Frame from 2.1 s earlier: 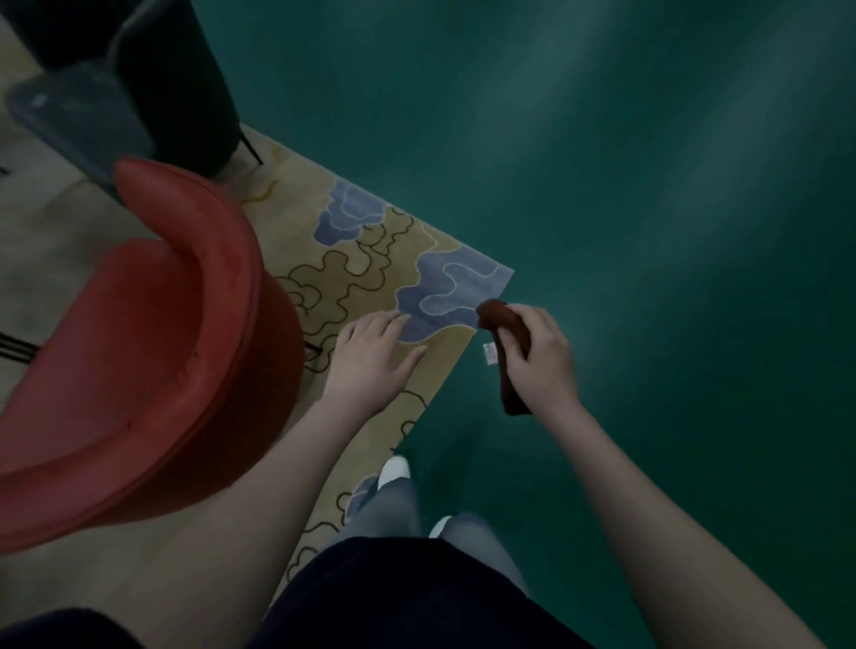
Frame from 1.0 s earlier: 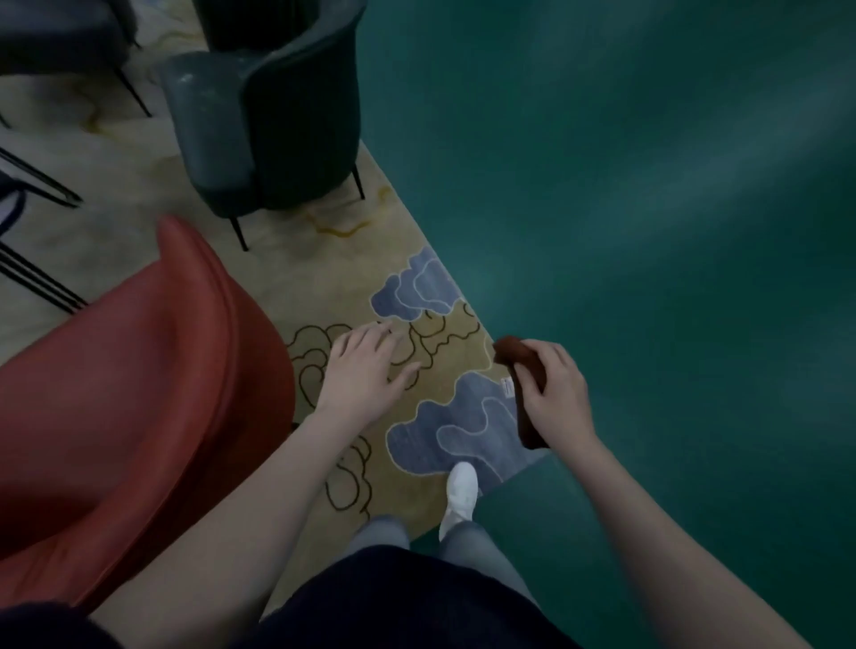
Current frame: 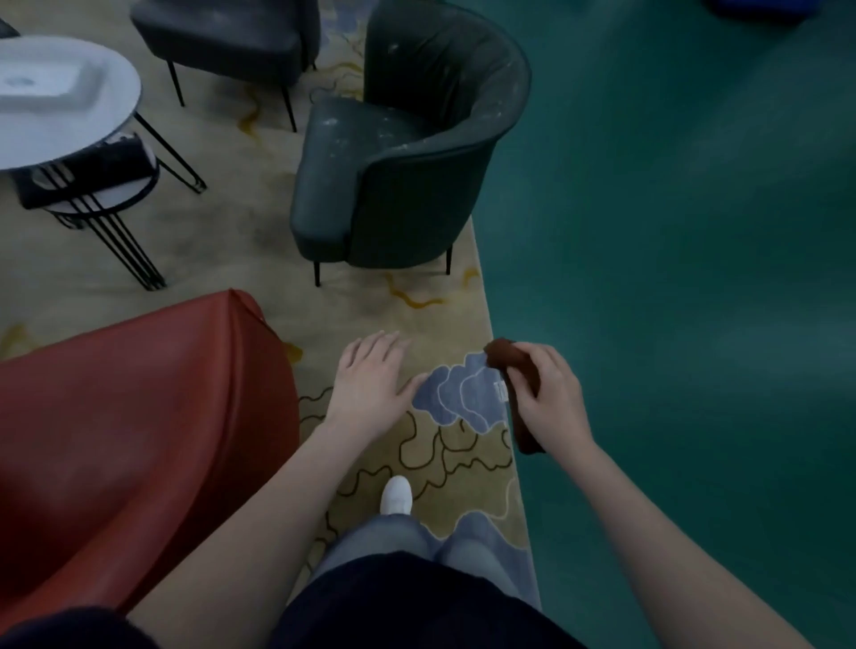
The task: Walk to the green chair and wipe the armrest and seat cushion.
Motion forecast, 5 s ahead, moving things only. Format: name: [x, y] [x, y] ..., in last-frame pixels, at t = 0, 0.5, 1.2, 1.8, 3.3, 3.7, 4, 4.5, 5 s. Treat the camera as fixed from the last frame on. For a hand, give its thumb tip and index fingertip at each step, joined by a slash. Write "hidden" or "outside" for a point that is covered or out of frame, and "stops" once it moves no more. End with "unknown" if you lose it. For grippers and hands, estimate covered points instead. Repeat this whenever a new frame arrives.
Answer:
folded brown cloth: [519, 381] [493, 273] [526, 173] [492, 111] [473, 62] [454, 60] [439, 70] [395, 118] [401, 144]
left hand: [424, 369]/[405, 333] [415, 273]/[399, 249] [466, 179]/[443, 167] [438, 123]/[415, 117] [449, 107]/[421, 118] [439, 112]/[415, 126] [435, 119]/[416, 136] [416, 150]/[402, 167] [417, 155]/[402, 163]
right hand: [515, 369]/[511, 350] [487, 261]/[485, 245] [521, 164]/[514, 155] [487, 104]/[479, 96] [466, 59]/[455, 57] [448, 59]/[436, 58] [435, 69]/[425, 71] [391, 115]/[380, 119] [402, 143]/[392, 149]

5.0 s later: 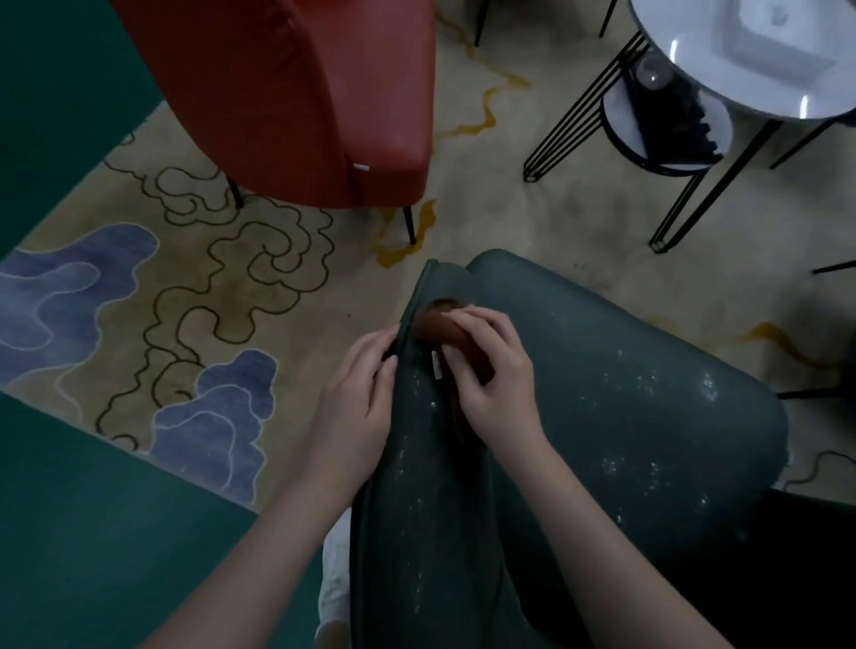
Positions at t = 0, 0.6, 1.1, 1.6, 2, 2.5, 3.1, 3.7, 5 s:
folded brown cloth: [453, 347] [437, 367] [450, 397] [447, 299] [451, 293] [462, 333] [476, 388] [501, 379] [454, 362]
left hand: [391, 356]/[399, 324] [381, 358]/[392, 330] [385, 337]/[404, 316] [393, 309]/[413, 302] [403, 321]/[412, 303] [428, 313]/[421, 277] [459, 319]/[434, 255] [459, 316]/[432, 255] [476, 318]/[436, 255]
right hand: [450, 342]/[445, 315] [440, 371]/[423, 343] [451, 400]/[434, 375] [455, 298]/[431, 280] [464, 289]/[438, 272] [469, 334]/[457, 308] [478, 383]/[480, 369] [498, 360]/[500, 338] [454, 359]/[456, 345]

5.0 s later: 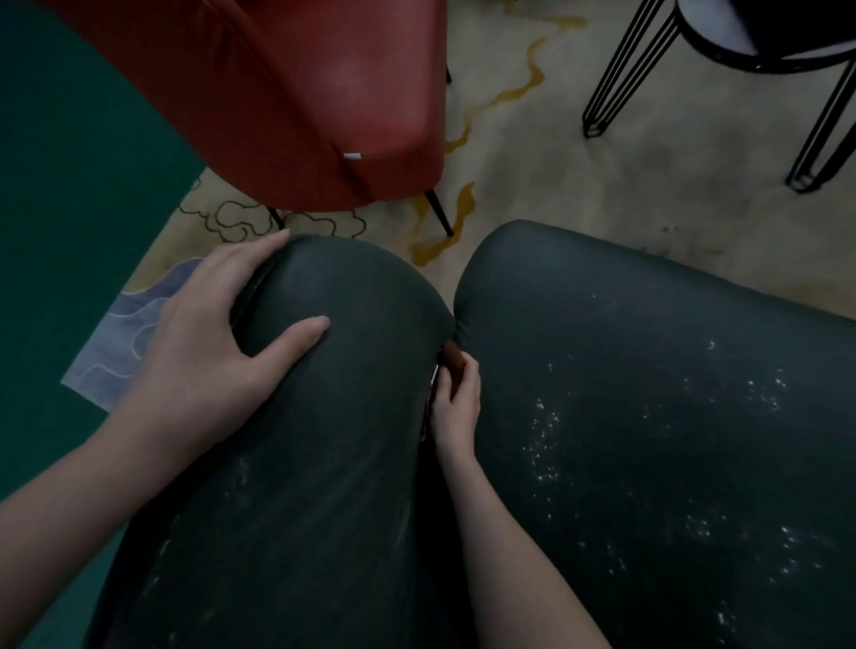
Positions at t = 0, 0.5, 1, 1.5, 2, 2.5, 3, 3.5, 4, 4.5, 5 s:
folded brown cloth: [448, 373] [437, 418] [384, 493] [253, 513] [204, 495] [186, 532] [223, 621] [427, 509] [435, 491] [440, 452] [437, 474]
left hand: [325, 315]/[294, 227] [327, 317]/[290, 233] [265, 289]/[257, 239] [114, 615]/[149, 505] outside/[100, 586] outside/[71, 628] [110, 593]/[123, 519] [151, 585]/[148, 482] [174, 562]/[146, 494] [154, 586]/[142, 491] [156, 584]/[146, 491]
right hand: [444, 369]/[451, 351] [426, 414]/[430, 399] [373, 482]/[371, 445] [252, 528]/[238, 474] [214, 507]/[176, 464] [192, 542]/[163, 495] [240, 628]/[206, 582] [421, 501]/[423, 461] [422, 498]/[423, 478] [425, 447]/[428, 439] [421, 463]/[422, 444]

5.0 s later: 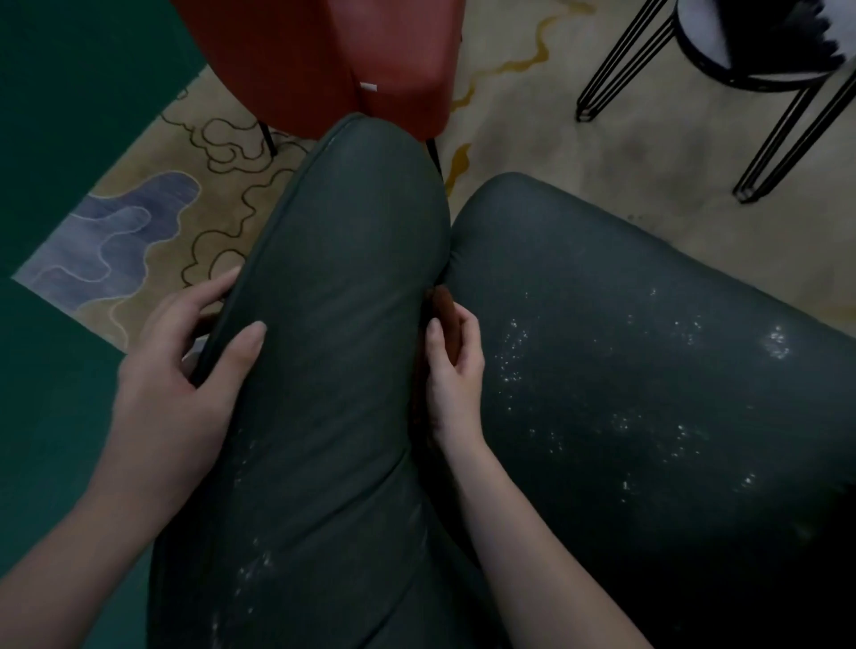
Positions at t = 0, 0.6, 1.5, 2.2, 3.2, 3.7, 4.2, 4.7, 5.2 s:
folded brown cloth: [443, 328] [304, 448] [212, 450] [255, 539] [291, 481] [424, 420] [418, 426] [421, 432] [440, 459]
left hand: [256, 329]/[245, 269] [212, 330]/[214, 292] [164, 532]/[148, 494] [178, 536]/[178, 484] [214, 439]/[195, 388] [213, 439]/[194, 390] [203, 446]/[188, 395] [207, 443]/[189, 391] [214, 436]/[199, 387]
right hand: [431, 319]/[434, 304] [301, 463]/[294, 420] [182, 473]/[193, 425] [238, 561]/[227, 516] [289, 479]/[280, 443] [409, 419]/[407, 408] [404, 428]/[402, 418] [407, 429]/[401, 428] [427, 448]/[418, 438]

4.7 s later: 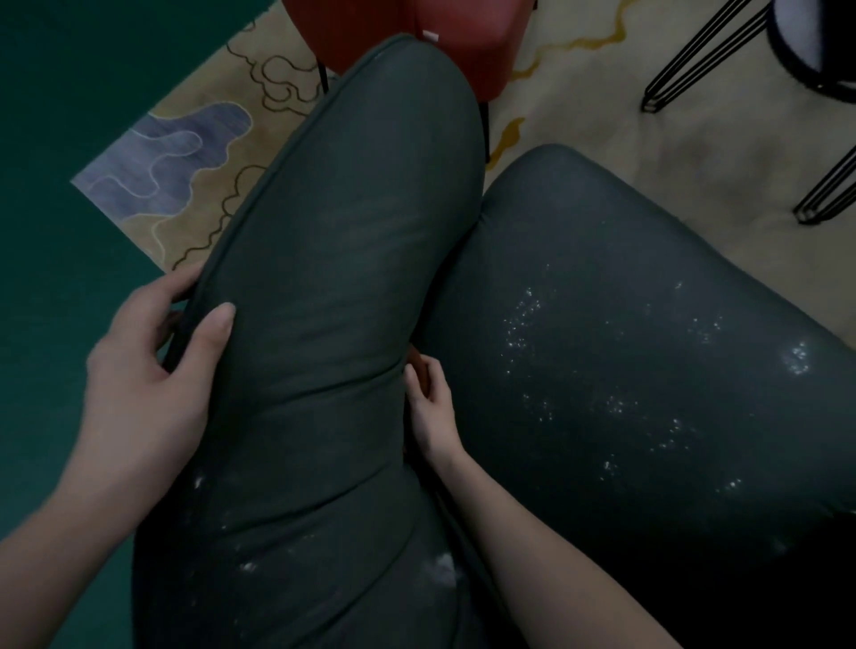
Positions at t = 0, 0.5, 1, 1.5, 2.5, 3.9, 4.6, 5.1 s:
folded brown cloth: [417, 371] [428, 383] [306, 362] [207, 416] [248, 583] [414, 423] [423, 436] [409, 486]
left hand: [218, 305]/[209, 259] [225, 303]/[218, 260] [200, 335]/[207, 302] [169, 460]/[138, 427] [124, 573]/[134, 526] [164, 568]/[136, 473] [170, 547]/[138, 468] [178, 521]/[135, 471]
right hand: [404, 365]/[400, 363] [418, 370]/[411, 361] [274, 359]/[297, 325] [178, 419]/[193, 382] [230, 589]/[234, 548] [413, 418]/[407, 415] [412, 428]/[401, 439] [392, 468]/[381, 461]

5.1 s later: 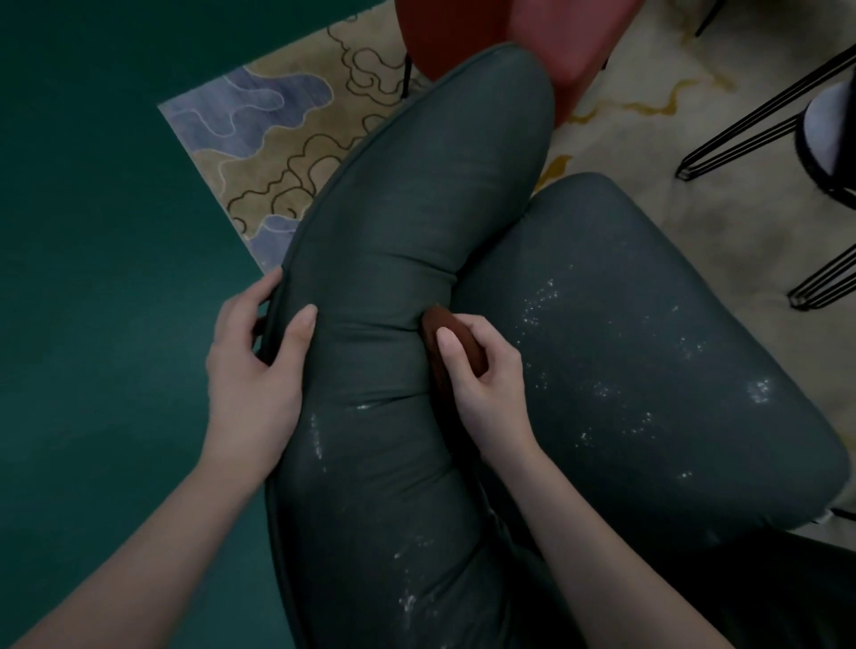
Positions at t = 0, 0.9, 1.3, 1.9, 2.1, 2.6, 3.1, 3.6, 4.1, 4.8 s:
folded brown cloth: [452, 348] [446, 347] [378, 398] [399, 406] [393, 415] [391, 407] [341, 520] [377, 475] [466, 384] [447, 403]
left hand: [305, 305]/[283, 266] [306, 304]/[281, 264] [308, 306]/[285, 267] [307, 304]/[281, 266] [306, 303]/[284, 265] [281, 376]/[269, 334] [267, 407]/[268, 375] [277, 386]/[278, 359] [321, 375]/[258, 345] [320, 386]/[271, 345]
right hand: [445, 329]/[435, 328] [441, 324]/[435, 320] [368, 387]/[368, 372] [382, 394]/[384, 378] [376, 403]/[378, 385] [382, 392]/[381, 373] [316, 523]/[312, 493] [360, 472]/[356, 451] [465, 365]/[457, 359] [440, 400]/[435, 400]

